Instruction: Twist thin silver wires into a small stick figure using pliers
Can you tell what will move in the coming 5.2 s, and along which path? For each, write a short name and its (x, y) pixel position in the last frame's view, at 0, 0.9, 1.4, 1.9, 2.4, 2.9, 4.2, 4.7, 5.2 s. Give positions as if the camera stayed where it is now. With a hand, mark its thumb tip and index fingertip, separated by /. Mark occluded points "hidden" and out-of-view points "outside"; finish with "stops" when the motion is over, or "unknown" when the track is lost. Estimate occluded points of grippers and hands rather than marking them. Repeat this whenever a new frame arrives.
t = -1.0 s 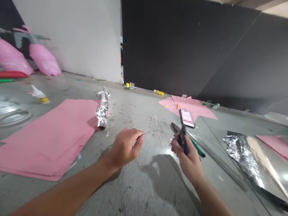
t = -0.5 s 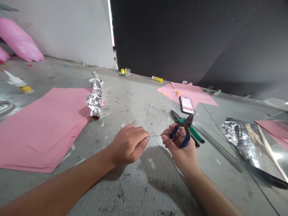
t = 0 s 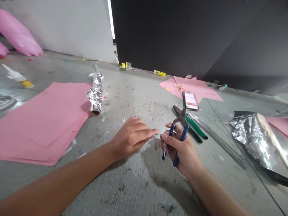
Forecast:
blue-handled pliers: (177, 133) (176, 127) (171, 137) (163, 137) (161, 138) (162, 139) (162, 139) (162, 139) (169, 134)
twisted silver wire stick figure: (161, 134) (160, 133) (150, 116) (149, 114) (155, 121) (155, 122) (154, 123) (155, 123) (164, 118)
left hand: (151, 136)/(160, 132) (152, 134)/(154, 132) (141, 118)/(144, 118) (139, 117)/(141, 120) (145, 123)/(145, 133) (146, 126)/(147, 134) (146, 125)/(146, 135) (147, 125)/(148, 135) (146, 124)/(156, 134)
right hand: (164, 134)/(168, 126) (160, 136)/(165, 126) (165, 141)/(155, 136) (158, 143)/(156, 137) (159, 143)/(157, 130) (162, 145)/(157, 134) (159, 144)/(156, 134) (159, 144)/(156, 137) (163, 137)/(160, 135)

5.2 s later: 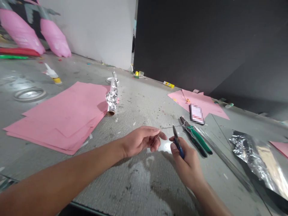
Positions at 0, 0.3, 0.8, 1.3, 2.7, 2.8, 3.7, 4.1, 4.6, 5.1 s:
blue-handled pliers: (178, 142) (177, 144) (176, 145) (173, 145) (173, 145) (173, 145) (173, 146) (172, 146) (172, 146) (175, 145)
twisted silver wire stick figure: (175, 127) (174, 129) (174, 130) (171, 130) (169, 132) (168, 132) (169, 130) (168, 131) (168, 130) (170, 128)
left hand: (160, 129)/(167, 140) (160, 127)/(166, 137) (163, 139)/(163, 138) (154, 130)/(157, 133) (160, 123)/(158, 132) (160, 125)/(158, 133) (157, 119)/(158, 133) (160, 127)/(158, 139) (155, 135)/(156, 137) (159, 124)/(159, 125)
right hand: (172, 144)/(169, 142) (170, 145)/(168, 143) (170, 145)/(168, 144) (167, 148)/(165, 150) (171, 152)/(170, 147) (171, 151)/(170, 147) (168, 148)/(168, 152) (168, 150)/(169, 152) (166, 149)/(169, 158) (168, 146)/(170, 153)

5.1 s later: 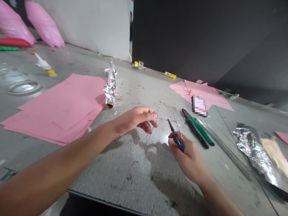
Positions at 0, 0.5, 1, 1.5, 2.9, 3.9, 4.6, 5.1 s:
left hand: (158, 115)/(159, 117) (159, 115)/(161, 125) (157, 120)/(160, 121) (161, 126)/(160, 119) (160, 125)/(161, 126) (160, 119)/(163, 130) (158, 116)/(158, 122) (155, 117)/(156, 118)

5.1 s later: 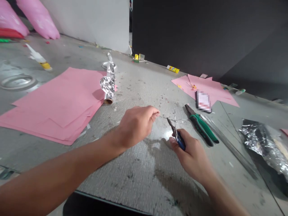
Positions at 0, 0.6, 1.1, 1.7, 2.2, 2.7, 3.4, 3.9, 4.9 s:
blue-handled pliers: (177, 134) (185, 134) (186, 136) (185, 136) (185, 134) (184, 134) (181, 134) stops
twisted silver wire stick figure: (171, 119) (180, 118) (179, 124) (179, 124) (181, 120) (179, 122) (176, 122) (176, 120) (176, 119)
left hand: (157, 114)/(158, 114) (164, 120)/(164, 116) (166, 122)/(166, 118) (158, 122)/(164, 122) (161, 116)/(166, 122) (162, 120)/(162, 127) (160, 122)/(158, 125) (159, 118)/(161, 119) (157, 117)/(159, 114)
right hand: (170, 137)/(176, 144) (177, 136)/(181, 138) (184, 136)/(183, 131) (186, 138)/(183, 129) (184, 140)/(183, 134) (183, 138)/(182, 133) (181, 142)/(180, 132) (177, 138)/(180, 138) (177, 138)/(179, 137)

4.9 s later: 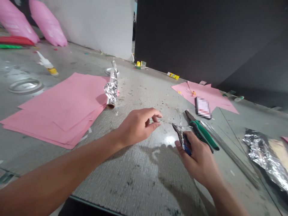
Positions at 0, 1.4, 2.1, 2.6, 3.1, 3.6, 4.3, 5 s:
blue-handled pliers: (183, 139) (180, 141) (177, 139) (178, 152) stops
twisted silver wire stick figure: (176, 125) (175, 124) (174, 127) (177, 129) (178, 139) (175, 147) (178, 148) (178, 146)
left hand: (158, 123)/(160, 120) (158, 122)/(160, 125) (164, 130)/(161, 137) (166, 127)/(157, 138) (168, 134)/(157, 144) (171, 141)/(167, 150) (170, 142)/(171, 155) (168, 145)/(165, 153)
right hand: (177, 144)/(180, 143) (174, 144)/(177, 149) (174, 145)/(175, 131) (182, 140)/(191, 131) (176, 142)/(181, 135) (174, 144)/(174, 144) (178, 144)/(178, 147) (179, 147)/(177, 146)

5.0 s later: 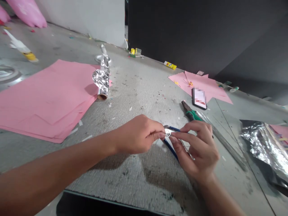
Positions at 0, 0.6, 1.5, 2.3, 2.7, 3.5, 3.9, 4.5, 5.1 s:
twisted silver wire stick figure: (174, 136) (172, 120) (170, 132) (169, 126) (172, 127) (174, 128) (176, 124) (175, 127) (204, 120)
left hand: (164, 135)/(160, 143) (152, 120)/(155, 123) (164, 133)/(159, 134) (163, 123)/(161, 123) (169, 124)/(165, 134) (164, 121)/(163, 126) (164, 123)/(166, 125) (165, 122)/(163, 114) (178, 141)/(177, 135)
right hand: (174, 136)/(173, 136) (177, 142)/(182, 121) (172, 133)/(169, 138) (172, 130)/(172, 130) (174, 128)/(174, 126) (176, 133)/(178, 134) (174, 127)/(177, 122) (184, 129)/(182, 123) (213, 108)/(207, 105)

